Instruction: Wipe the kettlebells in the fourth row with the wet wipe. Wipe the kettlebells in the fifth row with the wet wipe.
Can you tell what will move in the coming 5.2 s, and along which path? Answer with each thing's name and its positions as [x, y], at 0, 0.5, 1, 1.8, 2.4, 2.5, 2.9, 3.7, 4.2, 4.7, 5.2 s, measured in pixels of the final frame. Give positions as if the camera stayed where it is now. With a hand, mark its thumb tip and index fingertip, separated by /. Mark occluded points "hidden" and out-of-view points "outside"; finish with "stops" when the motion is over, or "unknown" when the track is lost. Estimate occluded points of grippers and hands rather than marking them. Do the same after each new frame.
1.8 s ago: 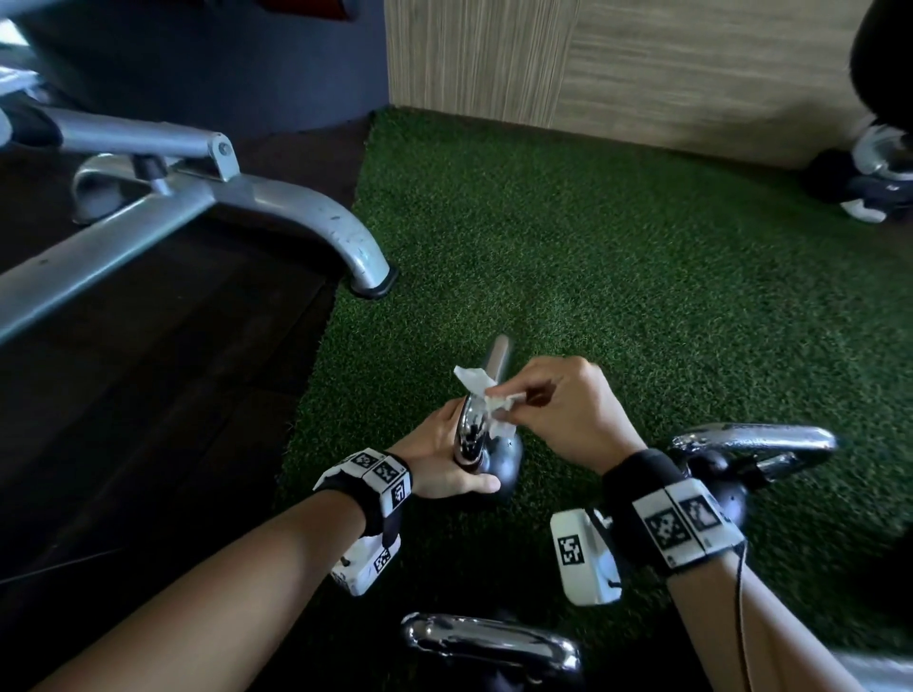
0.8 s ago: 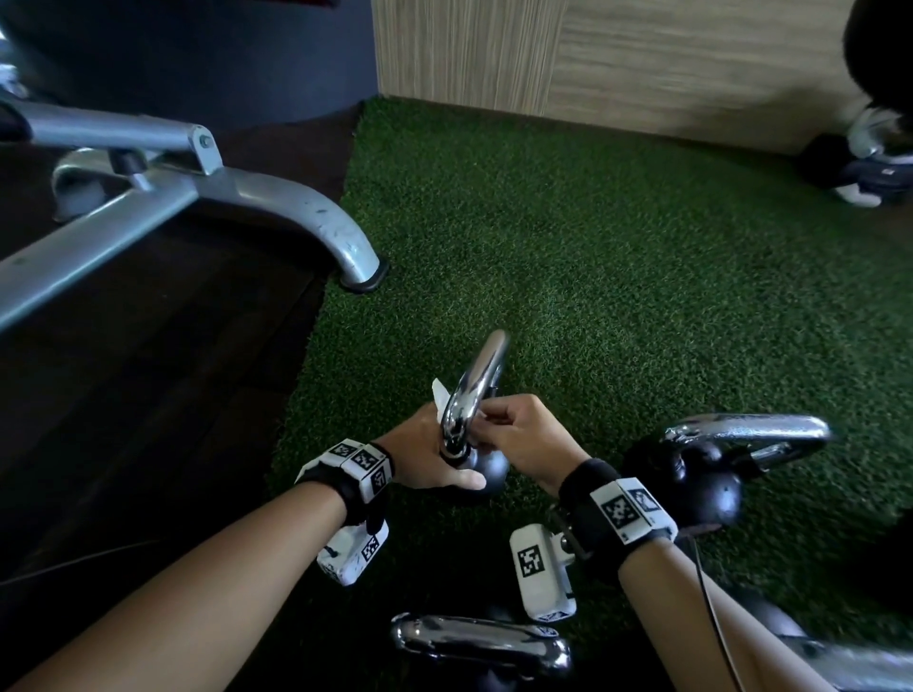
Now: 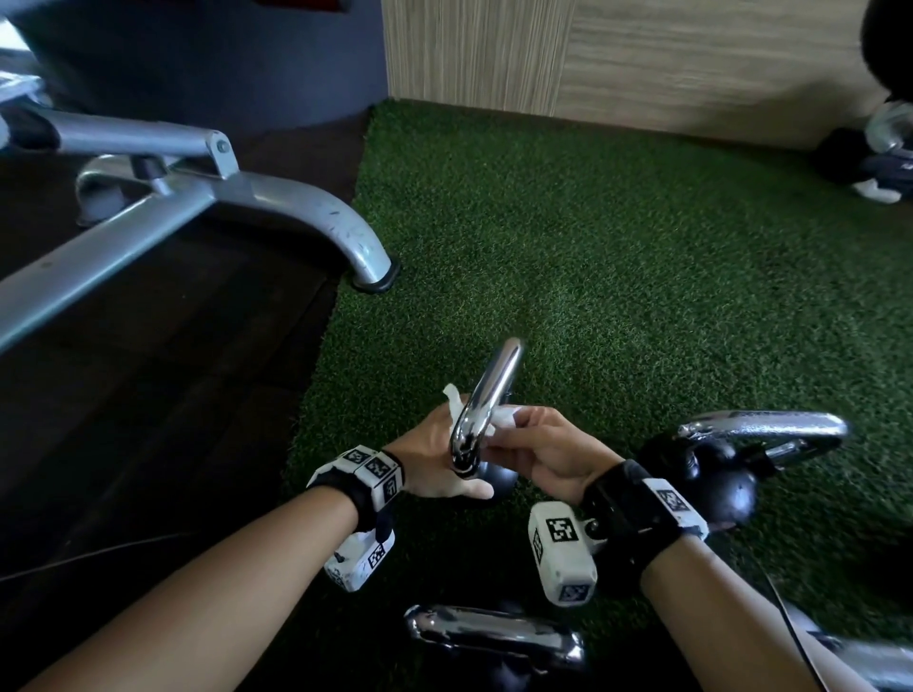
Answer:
white wet wipe: [498, 418] [518, 393] [520, 384] [524, 383] [510, 350] [512, 355] [556, 383] outside outside outside [869, 412]
left hand: [498, 491]/[519, 422] [497, 497]/[496, 401] [485, 492]/[481, 396] [490, 494]/[489, 401] [495, 488]/[495, 367] [501, 485]/[509, 378] [470, 434]/[481, 360] [627, 463]/[633, 418] [673, 467]/[657, 435] [631, 490]/[612, 459] [702, 497]/[648, 456]
right hand: [484, 437]/[468, 426] [492, 407]/[496, 388] [497, 397]/[512, 392] [511, 394]/[518, 397] [535, 363]/[502, 350] [537, 366]/[505, 355] [560, 398]/[549, 374] outside outside outside [880, 429]/[853, 376]

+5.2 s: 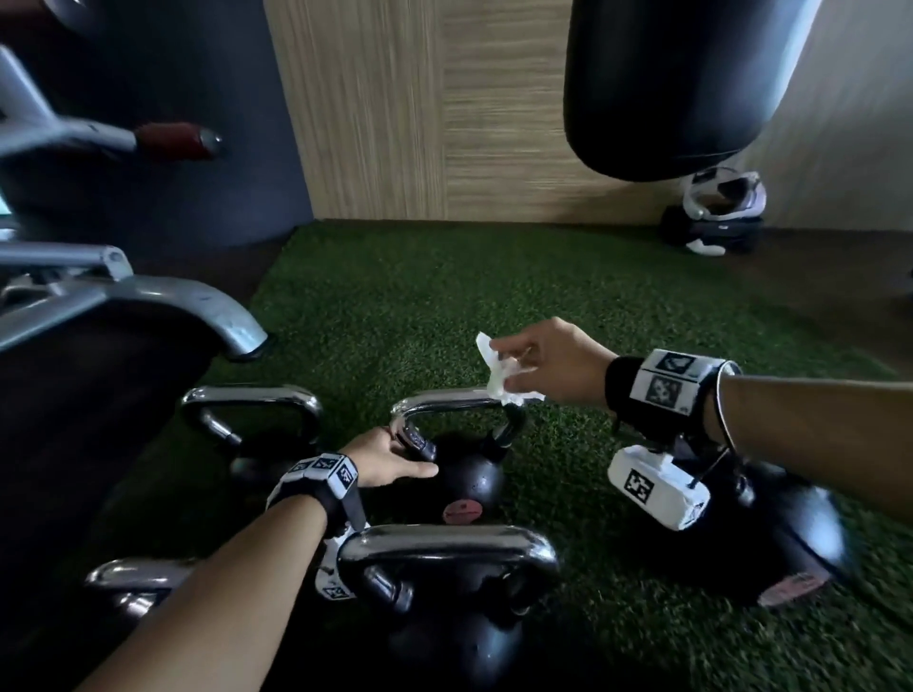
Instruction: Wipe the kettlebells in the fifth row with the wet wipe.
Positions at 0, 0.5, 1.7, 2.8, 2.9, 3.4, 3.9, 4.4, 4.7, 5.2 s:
white wet wipe: [504, 374] [447, 379] [522, 446] [462, 383] [454, 380] [463, 404] [415, 396] [388, 425] [401, 447] [427, 412]
left hand: [439, 478]/[419, 456] [444, 473]/[416, 451] [443, 475]/[420, 456] [448, 380]/[452, 358] [442, 374]/[445, 359] [450, 389]/[451, 395] [401, 388]/[407, 379] [379, 436]/[396, 432] [412, 461]/[408, 470] [437, 415]/[418, 430]
right hand: [505, 384]/[493, 349] [456, 378]/[449, 376] [519, 449]/[522, 438] [495, 376]/[485, 381] [524, 382]/[514, 378] [480, 456]/[493, 440] [482, 456]/[495, 445] [486, 456]/[496, 446] [484, 454]/[494, 443] [524, 478]/[500, 475]

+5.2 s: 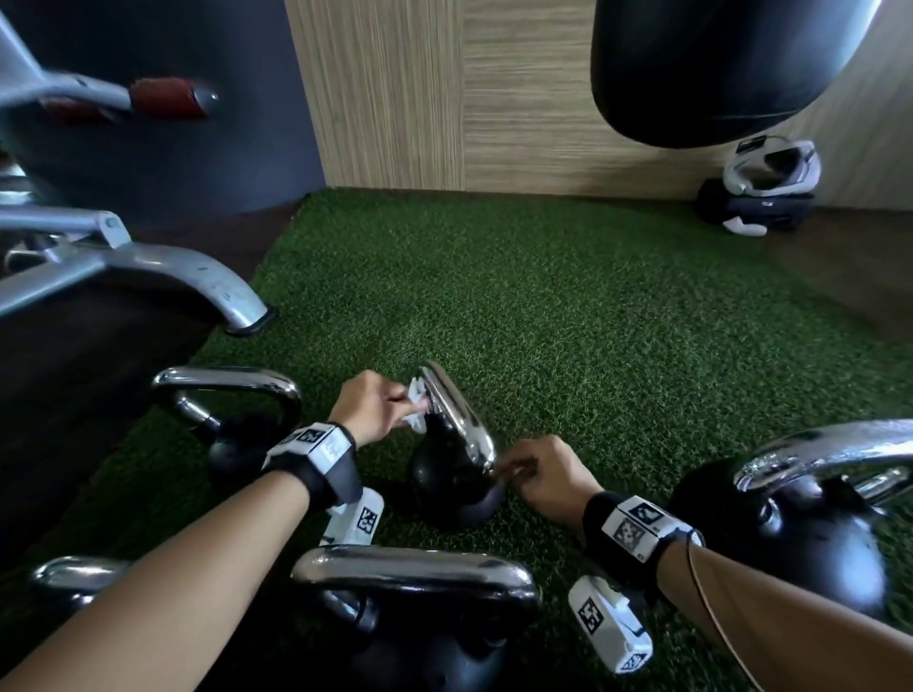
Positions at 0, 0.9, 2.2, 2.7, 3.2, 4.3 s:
white wet wipe: [417, 404] [431, 393] [438, 488] [434, 486] [432, 362] [483, 398]
left hand: [427, 407]/[405, 422] [438, 385]/[438, 380] [442, 489]/[431, 474] [438, 489]/[429, 488] [410, 382]/[396, 373] [474, 537]/[477, 473]
right hand: [518, 480]/[492, 476] [460, 462]/[470, 429] [470, 464]/[476, 431] [469, 464]/[473, 434] [474, 368]/[463, 350] [477, 407]/[489, 400]

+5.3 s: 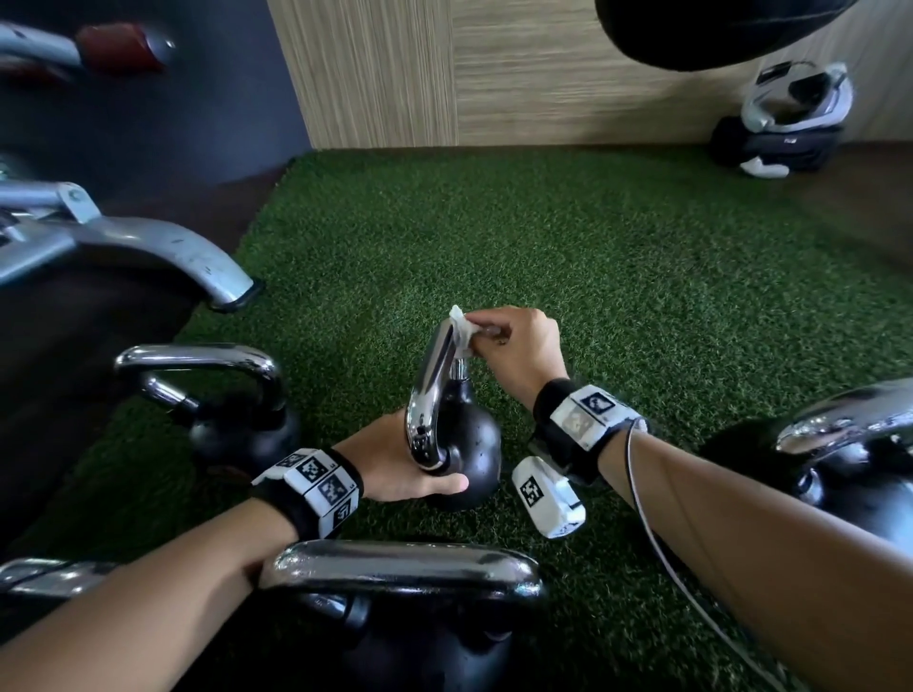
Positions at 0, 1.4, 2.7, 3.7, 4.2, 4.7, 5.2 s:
white wet wipe: [462, 330] [448, 415] [455, 379] [467, 380] [472, 380] hidden hidden
black kettlebell with chrome handle: [454, 422] [448, 424] [447, 429] [450, 420] [446, 428] [441, 430] [429, 430]
left hand: [472, 486]/[479, 433] [465, 468]/[466, 451] [463, 476]/[443, 452] [463, 479]/[444, 452] [451, 501]/[446, 456] [455, 431]/[419, 392] [378, 383]/[444, 342]
right hand: [470, 333]/[462, 319] [455, 412]/[441, 405] [456, 389]/[441, 377] [469, 348]/[464, 354] [464, 378]/[486, 368] [447, 402]/[453, 377] [460, 426]/[489, 409]

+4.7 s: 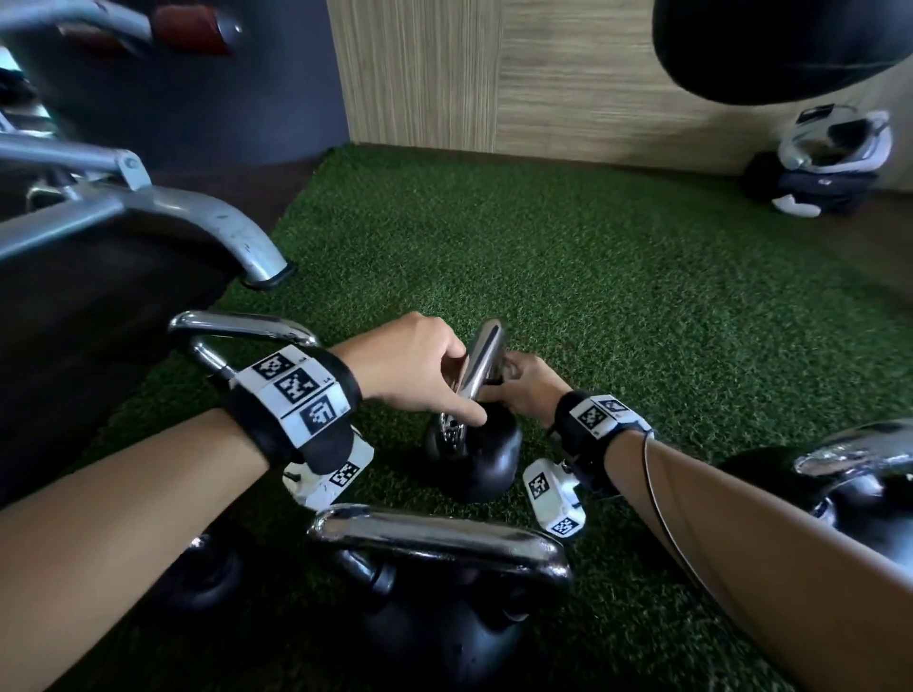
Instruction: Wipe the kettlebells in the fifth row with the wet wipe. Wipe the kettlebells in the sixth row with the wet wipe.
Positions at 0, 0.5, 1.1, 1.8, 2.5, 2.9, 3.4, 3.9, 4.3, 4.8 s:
white wet wipe: hidden hidden [569, 407] [483, 544] [556, 562] [580, 563] [595, 540] [479, 567] [410, 511] [386, 533]
black kettlebell with chrome handle: [474, 421] [464, 419] [460, 437] stops
black kettlebell with chrome handle: [442, 594] [442, 594] [442, 594] [426, 610] [427, 624] [430, 638] outside outside outside [442, 599]
left hand: [489, 422]/[453, 383] [416, 370]/[481, 338] [271, 440]/[338, 436] [412, 655]/[418, 531] [414, 636]/[414, 526] [409, 636]/[411, 529] [351, 609]/[339, 602] [466, 521]/[496, 520] [397, 487]/[432, 457] [370, 528]/[401, 487]
right hand: [473, 397]/[479, 374] [485, 421]/[514, 408] [574, 433]/[562, 400] [490, 562]/[488, 532] [582, 592]/[557, 559] [574, 564]/[579, 591] [588, 545]/[587, 544] [480, 567]/[512, 549] [580, 602]/[589, 485] [486, 620]/[499, 585]

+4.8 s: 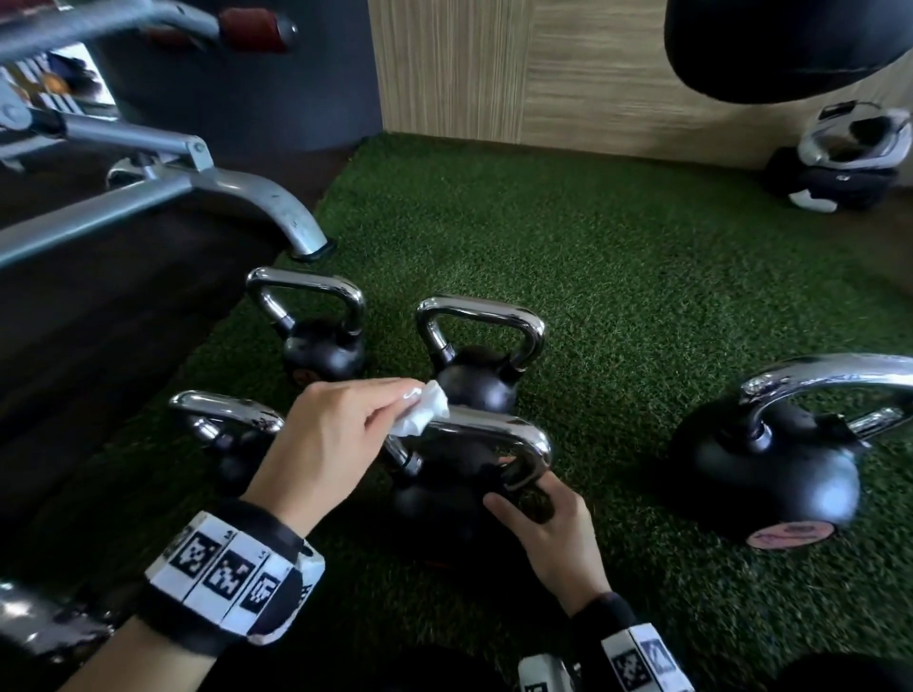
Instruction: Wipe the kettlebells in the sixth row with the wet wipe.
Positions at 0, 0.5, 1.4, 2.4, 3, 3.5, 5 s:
white wet wipe: [421, 410] [369, 412] [380, 471] [440, 388] [440, 425] [422, 500] [472, 398]
left hand: [409, 407]/[432, 379] [345, 416]/[366, 388] [396, 452]/[377, 484] [438, 383]/[431, 409] [433, 423]/[445, 405] [415, 505]/[430, 499] [425, 396]/[454, 352]
right hand: [489, 501]/[501, 479] [487, 500]/[501, 478] [490, 524]/[510, 498] [459, 494]/[470, 438] [459, 492]/[473, 443] [459, 493]/[475, 442] [477, 414]/[483, 394]

